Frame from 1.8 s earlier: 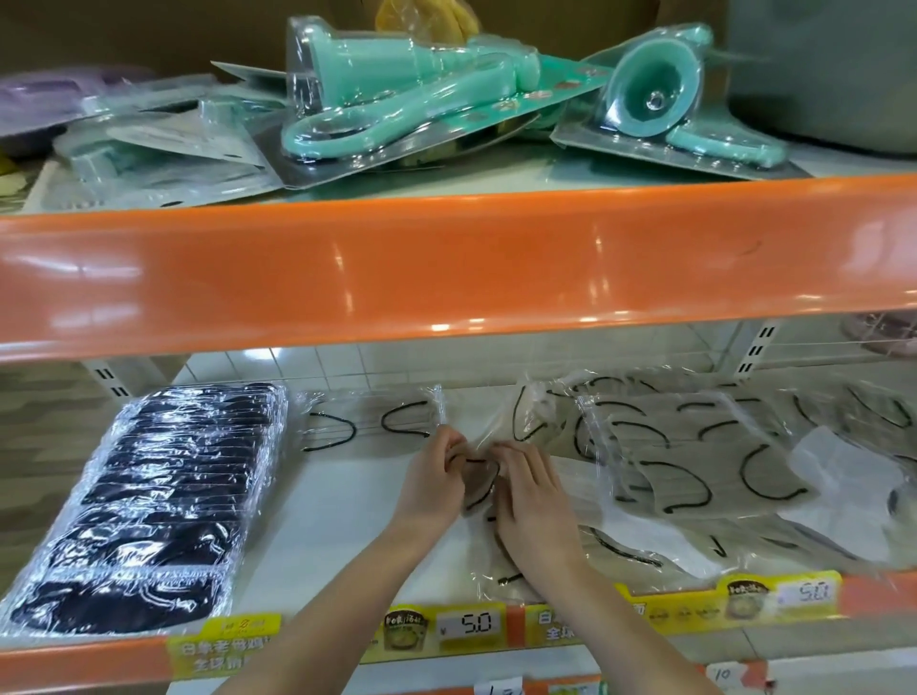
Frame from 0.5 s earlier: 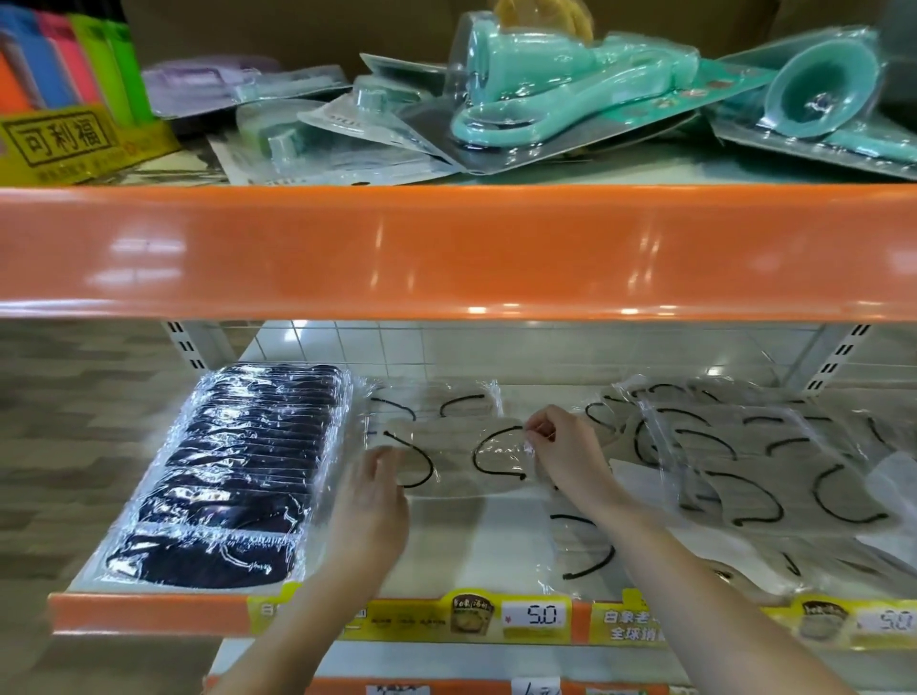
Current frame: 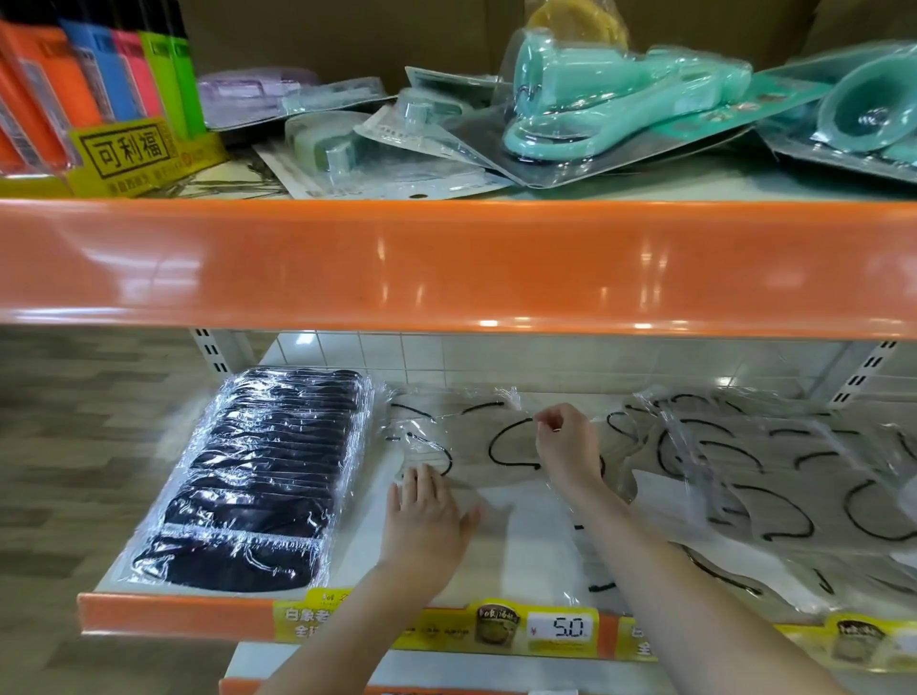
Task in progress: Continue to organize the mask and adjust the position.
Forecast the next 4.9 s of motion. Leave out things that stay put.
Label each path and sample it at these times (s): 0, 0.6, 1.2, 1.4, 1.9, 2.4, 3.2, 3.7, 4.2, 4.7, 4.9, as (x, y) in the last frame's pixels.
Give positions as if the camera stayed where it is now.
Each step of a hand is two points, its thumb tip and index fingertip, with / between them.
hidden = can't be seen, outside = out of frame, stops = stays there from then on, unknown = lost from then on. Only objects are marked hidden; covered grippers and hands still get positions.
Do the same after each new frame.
wrapped grey mask with black loops: (470, 444) (453, 431) (462, 426) (462, 426) (462, 426) (462, 426) (462, 426) (462, 426) (462, 426) hidden hidden
wrapped grey mask with black loops: (602, 444) (602, 444) (602, 444) (602, 444) (605, 452) (609, 451) (617, 446) (565, 447) (502, 467) (471, 443) (463, 441)
left hand: (475, 500)/(433, 460) (452, 474)/(410, 436) (465, 475)/(452, 448) (465, 470)/(454, 452) (562, 479)/(567, 460) (561, 468)/(559, 446) (619, 458)/(597, 468) (502, 435)/(513, 404) (411, 460)/(407, 425) (487, 499)/(465, 465) (471, 490)/(454, 458)
right hand: (549, 423)/(537, 419) (481, 482)/(480, 456) (487, 470)/(480, 453) (524, 458)/(513, 442) (589, 493)/(593, 458) (601, 550)/(602, 518) (608, 499)/(618, 471) (604, 424)/(623, 400) (559, 446)/(584, 456) (531, 431)/(534, 420) (539, 434)/(538, 418)

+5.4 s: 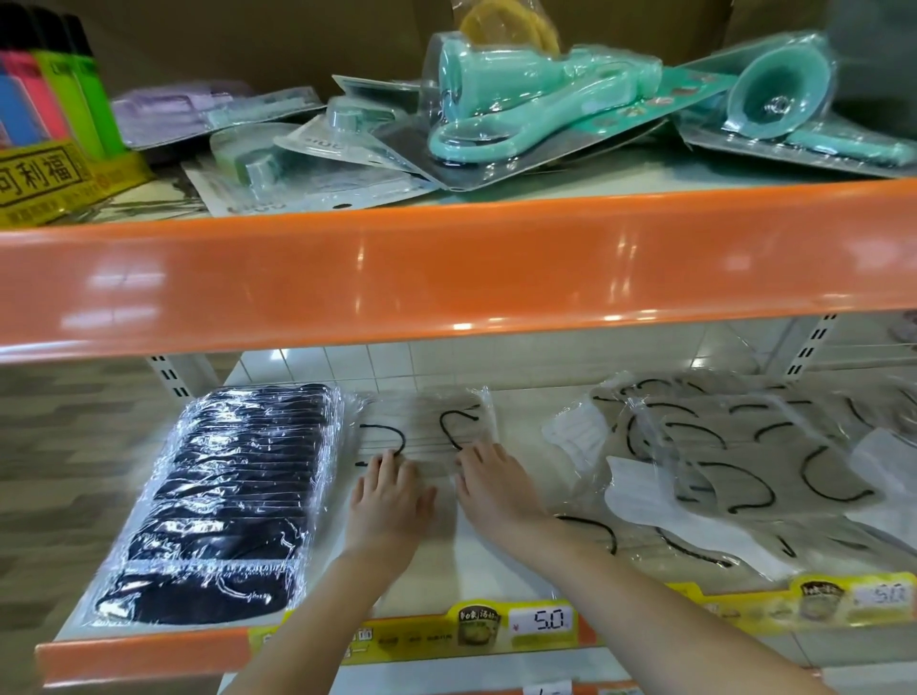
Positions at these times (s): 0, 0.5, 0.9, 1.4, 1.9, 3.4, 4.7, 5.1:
wrapped grey mask with black loops: (609, 549) (609, 549) (617, 551) (626, 536) (551, 526) (427, 445) (442, 447) (442, 447)
left hand: (431, 480)/(410, 457) (471, 510)/(471, 509) (557, 503)/(544, 481) (554, 510)/(563, 515) (456, 488)/(463, 487) (451, 486)/(438, 507) (592, 516)/(576, 487) (588, 520)/(581, 487)
right hand: (458, 467)/(462, 456) (474, 469)/(462, 448) (569, 486)/(554, 472) (595, 504)/(585, 499) (590, 481)/(604, 497) (486, 474)/(490, 442) (628, 530)/(613, 519) (622, 550)/(607, 501)

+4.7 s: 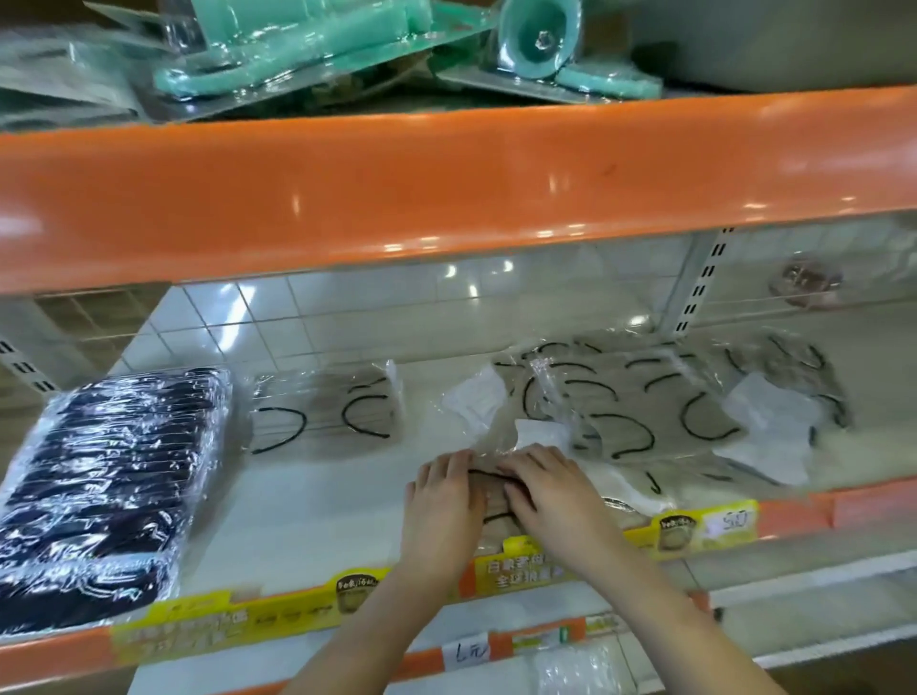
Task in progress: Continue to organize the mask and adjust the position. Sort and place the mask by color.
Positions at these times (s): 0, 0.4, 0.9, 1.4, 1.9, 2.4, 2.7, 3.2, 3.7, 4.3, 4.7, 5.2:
wrapped grey mask with black loops: (523, 502) (526, 498) (513, 487) (442, 462) (372, 434) (338, 433) (322, 429) (314, 424) (322, 425) stops
wrapped grey mask with black loops: hidden hidden hidden hidden (537, 498) (537, 498) (537, 498) (537, 498) (537, 498) (534, 501) (524, 502) (494, 485)
left hand: (474, 476)/(468, 450) (476, 481)/(471, 450) (455, 454)/(462, 459) (373, 422)/(376, 418) (292, 441)/(279, 418) (346, 471)/(358, 443) (371, 489)/(367, 474) (355, 477)/(346, 482) (355, 460)/(345, 445) (476, 486)/(464, 485) (464, 477)/(464, 474) (438, 436)/(447, 444)
right hand: (509, 486)/(501, 477) (502, 505)/(498, 461) (504, 482)/(501, 453) (498, 437)/(507, 439) (450, 427)/(446, 425) (410, 433)/(406, 427) (405, 424)/(403, 416) (380, 461)/(375, 445) (404, 454)/(391, 441) (494, 482)/(488, 457) (492, 492)/(485, 464) (485, 474)/(505, 460)

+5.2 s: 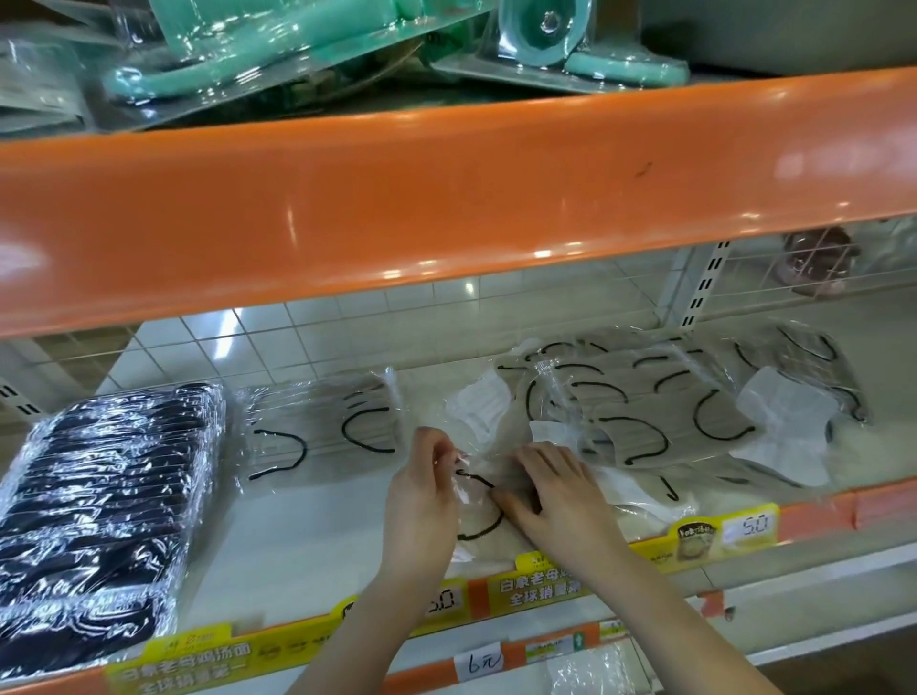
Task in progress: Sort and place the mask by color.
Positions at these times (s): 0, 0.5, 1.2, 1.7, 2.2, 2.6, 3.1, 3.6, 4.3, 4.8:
wrapped grey mask with black loops: (504, 502) (413, 501) (372, 477) (330, 456) (315, 451) stops
left hand: (443, 451)/(453, 460) (308, 448)/(315, 456) (348, 532)/(344, 521) (368, 533)/(337, 537) (355, 528)/(323, 524) (348, 508)/(334, 513) (464, 480)/(474, 480) (521, 497)/(512, 493) (538, 485)/(516, 458) (539, 483)/(529, 438)
right hand: (493, 488)/(513, 470) (505, 477)/(517, 483) (447, 426)/(441, 420) (416, 428)/(414, 413) (366, 484)/(362, 465) (370, 488)/(358, 453) (495, 485)/(479, 465) (540, 487)/(538, 467) (565, 462)/(560, 463) (565, 465)/(565, 465)

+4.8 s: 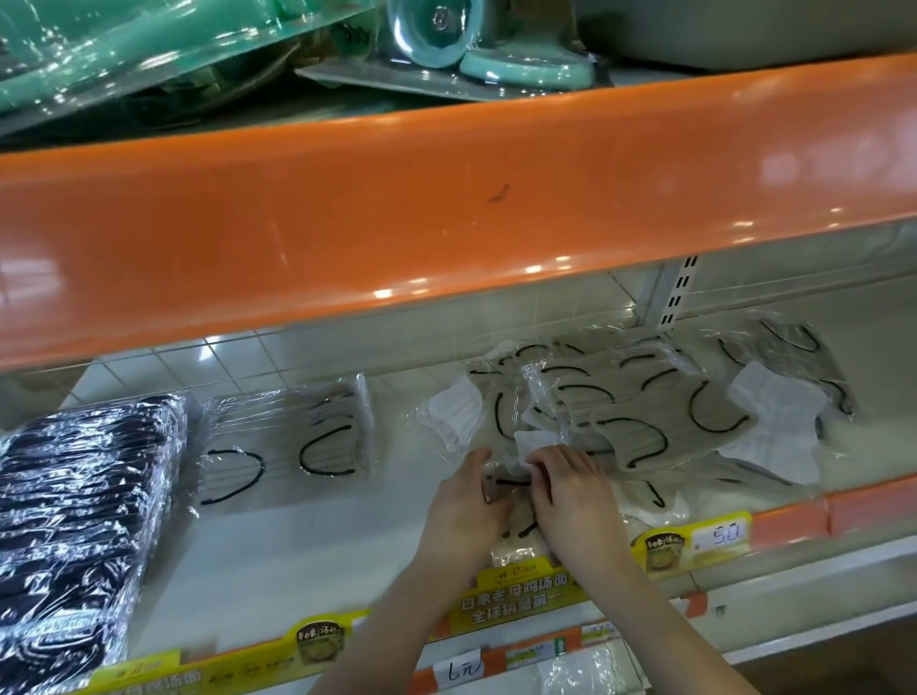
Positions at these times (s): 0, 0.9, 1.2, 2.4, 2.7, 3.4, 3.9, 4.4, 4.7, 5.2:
wrapped grey mask with black loops: (530, 504) (432, 501) (415, 510) (251, 466) (262, 472) stops
left hand: (505, 493)/(496, 446) (348, 490)/(352, 459) (336, 481)/(347, 476) (224, 474)/(240, 463) (229, 495)/(248, 490) (250, 515)/(271, 491) (294, 522)/(310, 499) (298, 511)/(315, 478) (381, 542)/(398, 525) (407, 554)/(414, 496)
right hand: (534, 473)/(533, 473) (492, 495)/(498, 484) (428, 568)/(435, 488) (335, 448)/(308, 435) (350, 492)/(320, 470) (315, 516)/(313, 490) (323, 506)/(308, 474) (397, 471)/(395, 447) (397, 534)/(401, 480) (401, 575)/(394, 503)

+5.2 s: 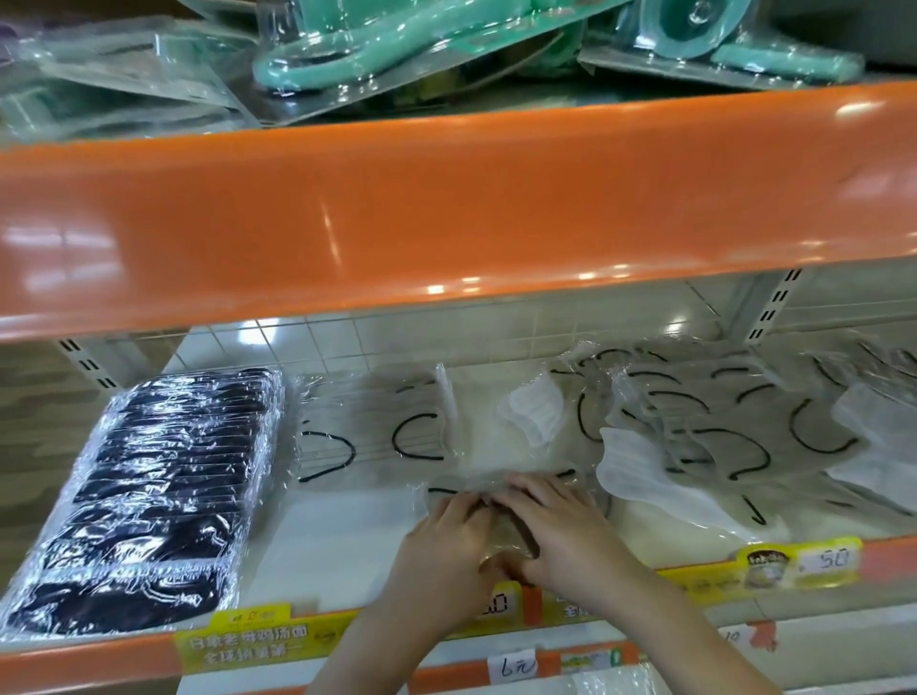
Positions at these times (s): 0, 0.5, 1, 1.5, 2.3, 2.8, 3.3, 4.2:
wrapped grey mask with black loops: (502, 512) (517, 514) (447, 430) (373, 454) (357, 456) (372, 470) stops
left hand: (501, 541)/(504, 486) (496, 533)/(502, 527) (391, 431)/(397, 429) (344, 471)/(346, 473) (360, 522)/(372, 504) (446, 532)/(443, 517) (526, 591)/(508, 505) (465, 492)/(444, 483)
right hand: (493, 561)/(483, 491) (539, 518)/(521, 499) (506, 425)/(491, 423) (441, 464)/(415, 450) (413, 507)/(405, 494) (461, 490)/(449, 479) (552, 526)/(550, 476) (610, 494)/(597, 499)

